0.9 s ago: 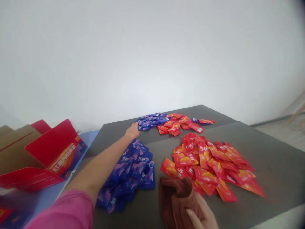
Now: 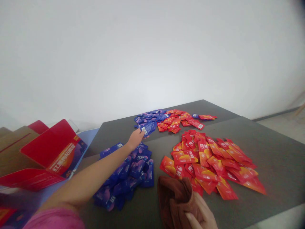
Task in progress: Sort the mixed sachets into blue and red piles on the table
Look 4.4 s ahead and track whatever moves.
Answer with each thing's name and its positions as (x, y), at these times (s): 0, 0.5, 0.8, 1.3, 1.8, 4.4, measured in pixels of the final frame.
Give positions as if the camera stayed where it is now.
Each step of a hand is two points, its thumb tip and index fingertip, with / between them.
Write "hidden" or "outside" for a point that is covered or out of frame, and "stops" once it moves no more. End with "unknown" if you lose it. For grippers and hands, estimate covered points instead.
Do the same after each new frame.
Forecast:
brown cloth: (175, 202) (164, 200) (170, 220) (170, 222) (167, 189) (166, 199)
blue sachet: (149, 128) (154, 152) (161, 185) (156, 195) (145, 218) hidden
left hand: (144, 132)/(147, 133) (154, 198)/(159, 188) (150, 213)/(161, 191) (151, 215)/outside outside/(160, 221) (138, 213)/(149, 209)
right hand: (184, 214)/(182, 198) (160, 199)/(163, 182) (177, 193)/(171, 178) (164, 196)/(164, 184) (156, 198)/(162, 181) (155, 205)/(158, 193)

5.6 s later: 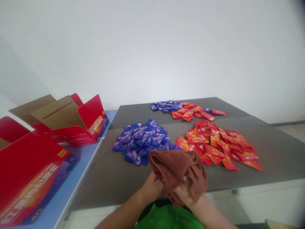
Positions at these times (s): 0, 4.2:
brown cloth: (178, 172) (180, 150)
right hand: (170, 175)/(171, 162) (177, 157)/(175, 148)

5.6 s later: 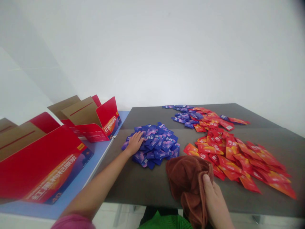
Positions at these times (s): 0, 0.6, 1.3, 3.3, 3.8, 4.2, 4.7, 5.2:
brown cloth: (190, 186) (183, 180) (165, 151) (188, 164) (186, 176) (184, 185) (191, 186) (192, 188)
large pile of blue sachets: (152, 144) (152, 145) (151, 132) stops
blue sachet: hidden hidden hidden (191, 138) (174, 155) (155, 142) (159, 143) (162, 152)
left hand: (142, 138)/(143, 133) (145, 159)/(143, 145) (144, 144)/(144, 133) (186, 164)/(188, 159) (174, 160)/(177, 160) (154, 142)/(153, 145) (154, 144)/(151, 148) (156, 149)/(154, 152)
right hand: (202, 173)/(193, 179) (183, 169)/(185, 163) (161, 143)/(166, 141) (187, 169)/(186, 157) unknown

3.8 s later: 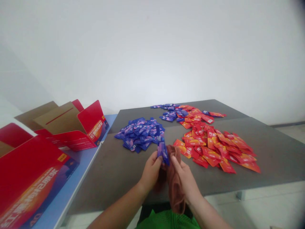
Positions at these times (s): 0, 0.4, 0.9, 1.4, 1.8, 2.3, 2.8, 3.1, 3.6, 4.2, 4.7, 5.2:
brown cloth: (174, 170) (173, 179) (180, 179) (181, 181) (180, 181) (175, 173) (176, 167) (193, 167) (183, 146) (173, 169) (161, 156) (176, 172)
blue sachet: (163, 153) (145, 143) (149, 144) (152, 151) (142, 156) (142, 156) (142, 156) hidden hidden hidden hidden hidden
blue sachet: hidden hidden hidden hidden hidden hidden (172, 118) (169, 135) (167, 146) (163, 150) (153, 152) (145, 153)
left hand: (163, 157)/(166, 157) (144, 143)/(143, 146) (144, 145)/(142, 150) (146, 149)/(145, 153) (131, 157)/(126, 154) (163, 123)/(164, 118) (171, 120)/(170, 118) (167, 130)/(168, 136) (160, 151)/(165, 150) (155, 147)/(158, 148) (156, 149)/(156, 151) (142, 148)/(142, 148)

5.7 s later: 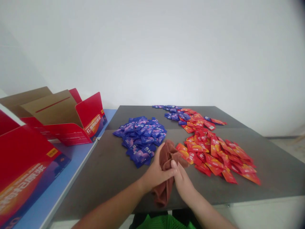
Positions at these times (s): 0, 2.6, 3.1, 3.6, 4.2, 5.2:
brown cloth: (167, 169) hidden hidden (163, 153) (166, 165) (164, 172)
blue sachet: (157, 107) (157, 107) (157, 107) (161, 108) (170, 122) hidden
right hand: (172, 161)/(165, 155) (170, 114)/(172, 111) unknown

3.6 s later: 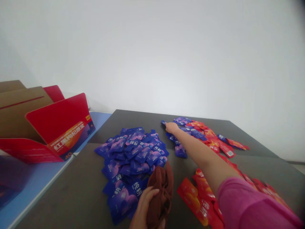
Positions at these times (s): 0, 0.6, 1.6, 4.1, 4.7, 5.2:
brown cloth: (161, 194) outside outside outside outside outside
left hand: (159, 216)/(157, 193) outside/(160, 185) outside/(146, 222) outside (138, 170)/(133, 180) (163, 156)/(165, 142)
right hand: (163, 128)/(164, 125) (176, 184)/(168, 174) outside outside outside outside

